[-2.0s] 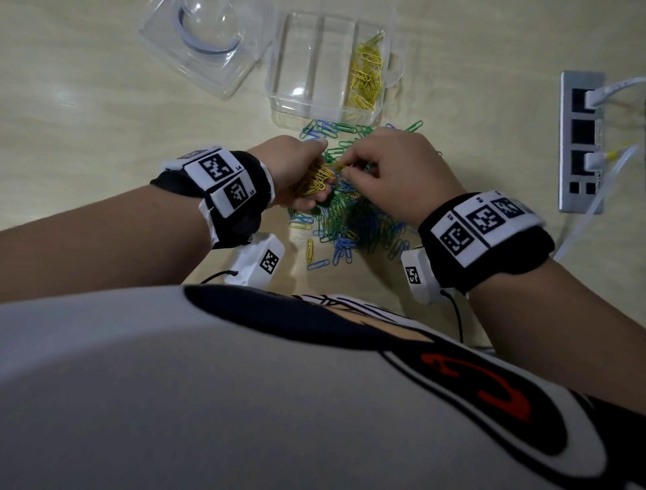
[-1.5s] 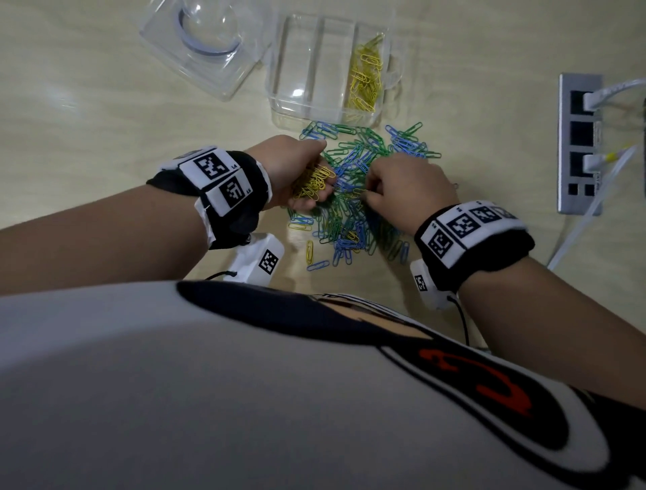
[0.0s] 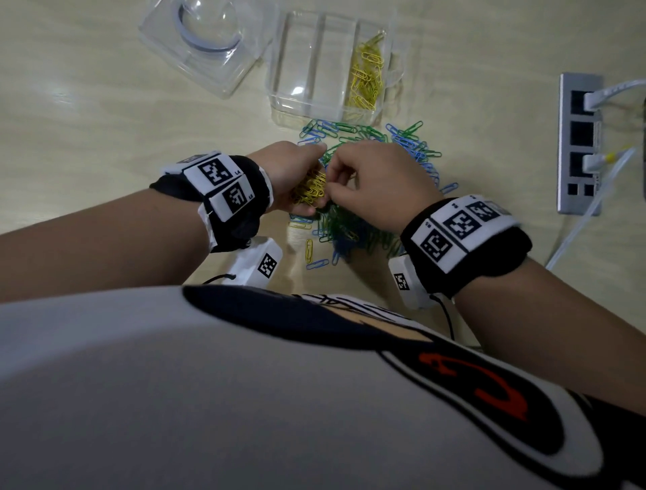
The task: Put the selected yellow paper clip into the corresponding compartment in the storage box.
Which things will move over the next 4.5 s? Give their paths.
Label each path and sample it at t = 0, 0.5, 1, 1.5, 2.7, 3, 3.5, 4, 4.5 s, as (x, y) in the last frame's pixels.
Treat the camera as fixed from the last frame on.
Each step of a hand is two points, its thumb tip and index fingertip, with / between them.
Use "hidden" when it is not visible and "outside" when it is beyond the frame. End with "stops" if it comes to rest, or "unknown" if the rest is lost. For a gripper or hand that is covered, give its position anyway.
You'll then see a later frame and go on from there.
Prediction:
bunch of yellow paper clips: (313, 187) (309, 182) (306, 174) (289, 177) (321, 189) stops
left hand: (327, 146)/(331, 176) (322, 138)/(329, 180) (319, 132)/(327, 169) (300, 136)/(309, 171) (334, 150)/(335, 180) stops
right hand: (331, 185)/(331, 182) (357, 175)/(360, 169) (353, 177)/(354, 179) (328, 188)/(328, 195) (365, 189)/(369, 184) (386, 176)/(374, 173) (389, 176)/(381, 168) (389, 178)/(379, 169) (392, 185)/(380, 177)

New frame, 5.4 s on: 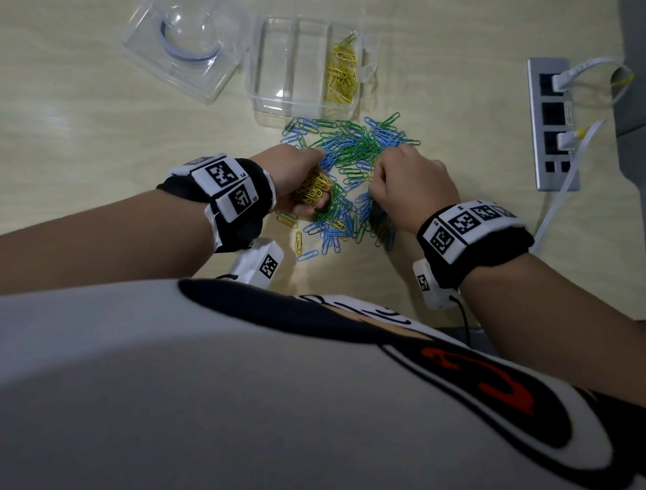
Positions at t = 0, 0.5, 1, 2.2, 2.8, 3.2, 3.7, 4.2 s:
bunch of yellow paper clips: (315, 187) (329, 187) (322, 180) (330, 177) (331, 179) (330, 177) stops
left hand: (325, 149)/(326, 174) (341, 153)/(342, 177) (335, 149)/(331, 165) (344, 148)/(345, 169) (344, 159)/(344, 171) (348, 149)/(344, 168) (342, 140)/(339, 163) (337, 147)/(346, 159)
right hand: (379, 172)/(380, 172) (378, 154)/(370, 155) (385, 157)/(382, 160) (392, 187)/(390, 176) (418, 156)/(409, 161) (392, 174)/(396, 175) (390, 161)/(406, 182) (331, 176)/(328, 154)

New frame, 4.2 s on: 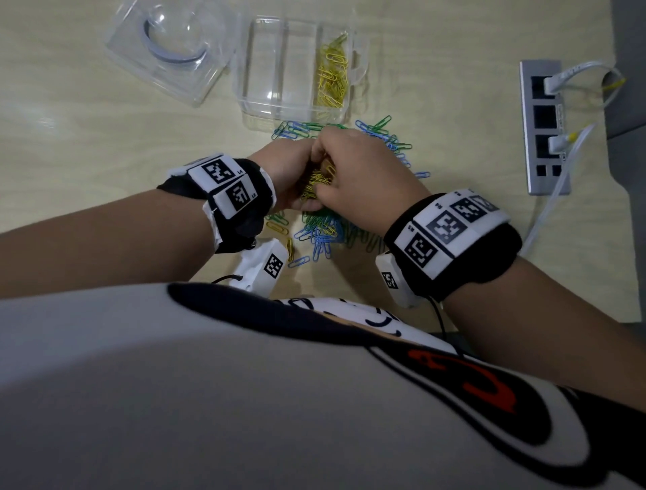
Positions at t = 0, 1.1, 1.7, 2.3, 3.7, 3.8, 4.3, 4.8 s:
bunch of yellow paper clips: (319, 179) (305, 175) (302, 176) (301, 175) (308, 179) stops
left hand: (327, 153)/(335, 165) (314, 148)/(322, 168) (310, 152)/(316, 168) (309, 149)/(316, 167) (315, 153)/(319, 167) (316, 154)/(321, 167) (317, 163)/(322, 171) (315, 155)/(324, 175)
right hand: (321, 183)/(317, 161) (334, 221)/(335, 202) (357, 188)/(353, 189) (344, 190)/(342, 191) (318, 207)/(326, 175) (321, 203)/(332, 172) (319, 183)/(317, 175) (356, 206)/(371, 199)

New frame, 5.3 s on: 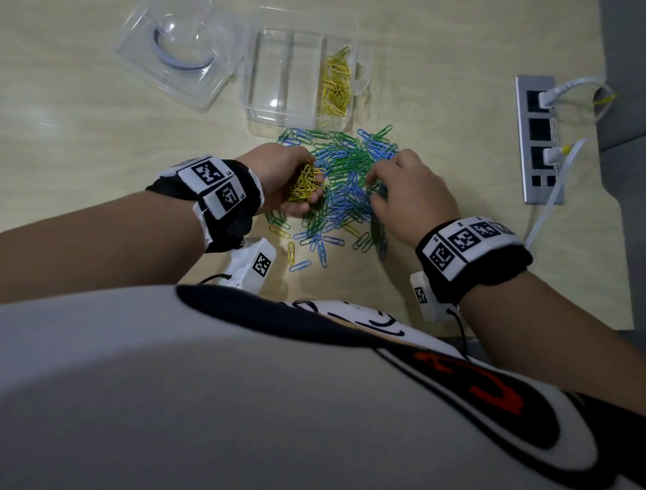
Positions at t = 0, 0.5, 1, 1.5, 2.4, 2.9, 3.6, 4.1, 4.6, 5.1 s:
bunch of yellow paper clips: (305, 183) (296, 185) (292, 185) (284, 181) (295, 185) (286, 183) (284, 189) (273, 179) (266, 187) (259, 183)
single yellow paper clip: (291, 253) (291, 253) (291, 253) (291, 253) (291, 253) (291, 253) (291, 253) (289, 251) (267, 188) hidden
left hand: (315, 159)/(323, 179) (307, 163)/(314, 182) (299, 162)/(308, 180) (293, 158)/(301, 175) (305, 166)/(310, 178) (291, 160)/(299, 176) (293, 168)/(301, 179) (275, 153)/(283, 172) (273, 170)/(280, 181) (261, 158)/(270, 172)
right hand: (374, 192)/(368, 182) (342, 206)/(344, 209) (314, 198)/(325, 186) (347, 183)/(341, 177) (315, 179)/(311, 174) (307, 218)/(302, 208) (292, 172)/(290, 166) (288, 248)/(283, 240) (269, 184)/(271, 178) (275, 238)/(284, 223)

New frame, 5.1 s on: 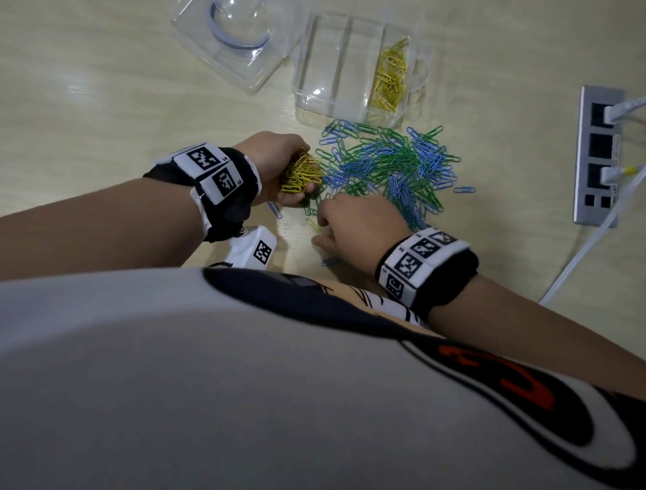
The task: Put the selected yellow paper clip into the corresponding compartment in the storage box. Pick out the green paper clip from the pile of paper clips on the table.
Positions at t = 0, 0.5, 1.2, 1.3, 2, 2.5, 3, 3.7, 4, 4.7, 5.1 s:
bunch of yellow paper clips: (302, 173) (308, 173) (308, 167) (309, 167) (320, 152) (356, 119) (391, 85) (389, 92) (398, 74) (395, 73) (406, 77)
clear plastic storage box: (353, 71) (353, 71) (353, 71) (353, 71) (353, 71) (353, 71) (353, 71) (359, 81) (364, 64) (362, 61) (370, 73)
pile of blue and green paper clips: (389, 170) (389, 170) (389, 170) (389, 170) (389, 170) (389, 170) (389, 170) (389, 170) (410, 185) (382, 170) (372, 167)
left hand: (308, 148)/(315, 163) (315, 149)/(322, 166) (314, 143)/(321, 158) (315, 142)/(321, 157) (328, 127)/(334, 143) unknown
right hand: (312, 230)/(322, 216) (345, 206)/(350, 203) (348, 196)/(350, 195) (353, 180)/(355, 183) (406, 147)/(391, 109) (391, 162)/(389, 120) (394, 162)/(393, 117) (471, 202)/(468, 185) (403, 201)/(447, 165) (415, 148)/(424, 126) (349, 206)/(362, 154)

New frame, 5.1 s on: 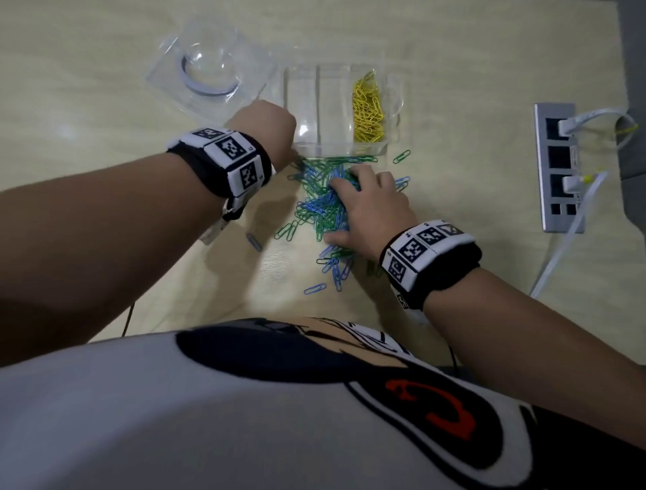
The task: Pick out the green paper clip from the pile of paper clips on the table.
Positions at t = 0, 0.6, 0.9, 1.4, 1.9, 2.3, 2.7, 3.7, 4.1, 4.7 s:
pile of blue and green paper clips: (336, 202) (345, 202) (339, 208) (349, 213) stops
small bunch of green paper clips: hidden hidden hidden hidden (360, 182) (324, 204) (308, 209) (306, 206) (313, 204) (295, 197)
left hand: (292, 148)/(275, 145) (298, 145)/(296, 148) (311, 162)/(303, 166) (319, 170)/(321, 155) (341, 160)/(348, 197) (337, 164)/(349, 207) (325, 170)/(334, 210) (323, 174)/(333, 206) (325, 166)/(336, 195) (305, 163)/(317, 197)
right hand: (326, 234)/(334, 183) (303, 245)/(296, 244) (347, 220)/(348, 220) (373, 188)/(372, 190) (369, 188)/(361, 173) (369, 171)/(364, 171) (368, 177)/(370, 185) (357, 176)/(356, 173) (324, 191)/(320, 195) (339, 170)/(339, 167)

